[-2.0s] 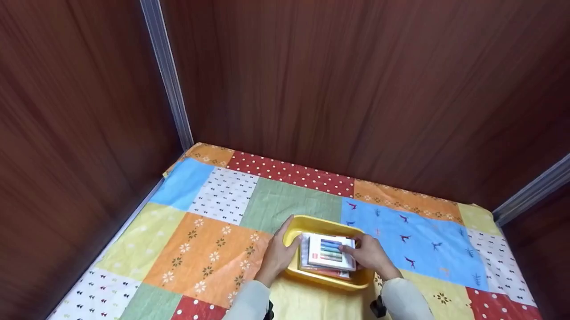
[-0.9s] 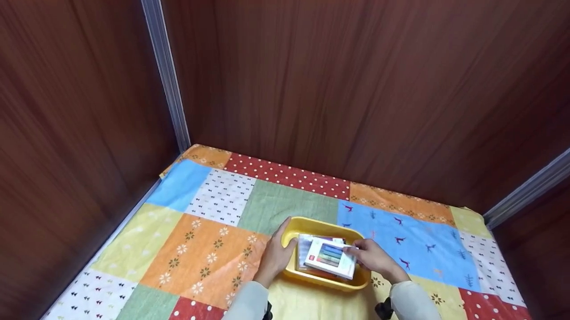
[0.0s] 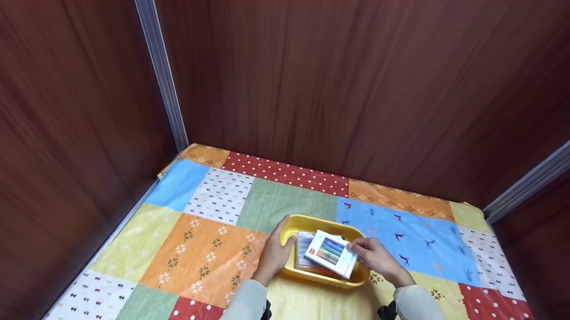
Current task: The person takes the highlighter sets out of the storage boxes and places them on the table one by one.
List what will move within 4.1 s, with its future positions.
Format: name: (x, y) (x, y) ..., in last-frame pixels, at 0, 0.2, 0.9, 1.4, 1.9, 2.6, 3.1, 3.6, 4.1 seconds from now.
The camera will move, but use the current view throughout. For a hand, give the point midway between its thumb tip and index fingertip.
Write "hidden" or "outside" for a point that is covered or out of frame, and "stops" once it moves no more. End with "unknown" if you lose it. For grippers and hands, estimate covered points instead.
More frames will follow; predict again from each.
white cardboard highlighter box: (331, 253) (333, 250) (342, 241) (350, 238) (361, 239) (370, 244) (381, 247) (384, 254) (384, 262)
right hand: (352, 247) (353, 245) (362, 241) (369, 240) (380, 247) (388, 253) (397, 256) (400, 266) (400, 274)

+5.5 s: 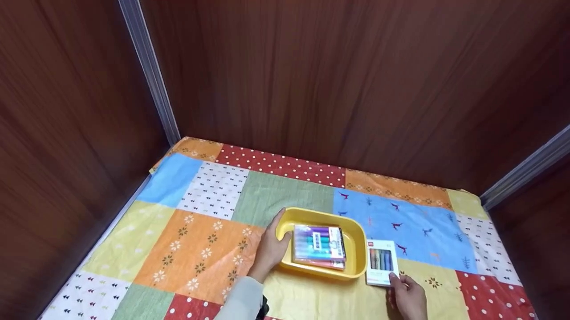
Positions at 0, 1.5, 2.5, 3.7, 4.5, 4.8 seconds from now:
right hand: (396, 277) (398, 279) (398, 279) (390, 252) (362, 233) (355, 231)

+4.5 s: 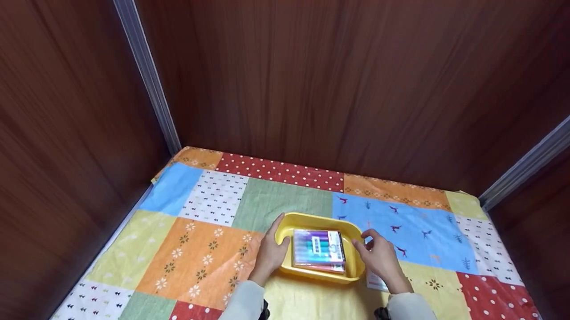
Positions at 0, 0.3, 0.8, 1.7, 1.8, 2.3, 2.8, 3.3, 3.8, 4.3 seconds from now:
right hand: (361, 236) (353, 234) (344, 232) (336, 230) (336, 230) (333, 234) (331, 235) (332, 236) (337, 242) (338, 243)

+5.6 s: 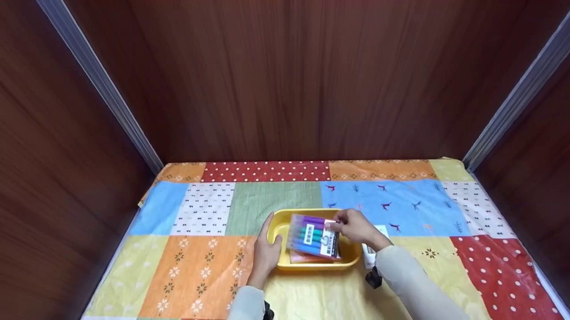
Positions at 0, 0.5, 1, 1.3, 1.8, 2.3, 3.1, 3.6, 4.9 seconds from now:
clear pack of purple, green and blue highlighters: (313, 236) (316, 234) (320, 230) (322, 230) (334, 221) (344, 215) (368, 213) (389, 215) (412, 234)
right hand: (336, 225) (338, 222) (342, 219) (346, 220) (358, 214) (370, 212) (392, 215) (414, 220) (436, 244)

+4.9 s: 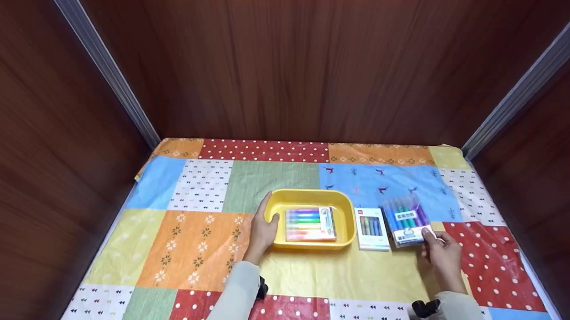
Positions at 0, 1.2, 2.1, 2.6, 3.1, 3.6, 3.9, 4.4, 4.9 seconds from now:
clear pack of purple, green and blue highlighters: (407, 219) (406, 229) stops
right hand: (429, 229) (427, 245) (432, 244) (424, 230) (389, 211) (352, 201) (335, 200) (325, 201) (318, 205)

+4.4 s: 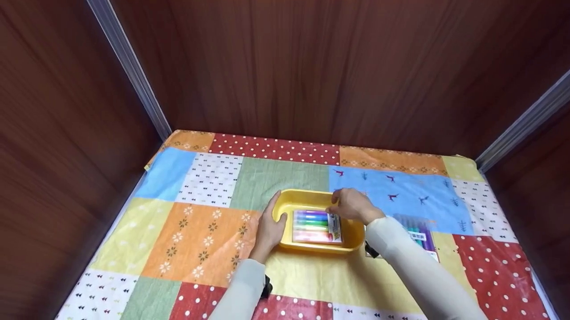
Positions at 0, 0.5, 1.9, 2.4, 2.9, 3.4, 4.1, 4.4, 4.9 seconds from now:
right hand: (334, 204) (327, 208) (321, 220) (318, 223) (316, 221) (319, 220) (323, 219) (327, 216) (331, 210)

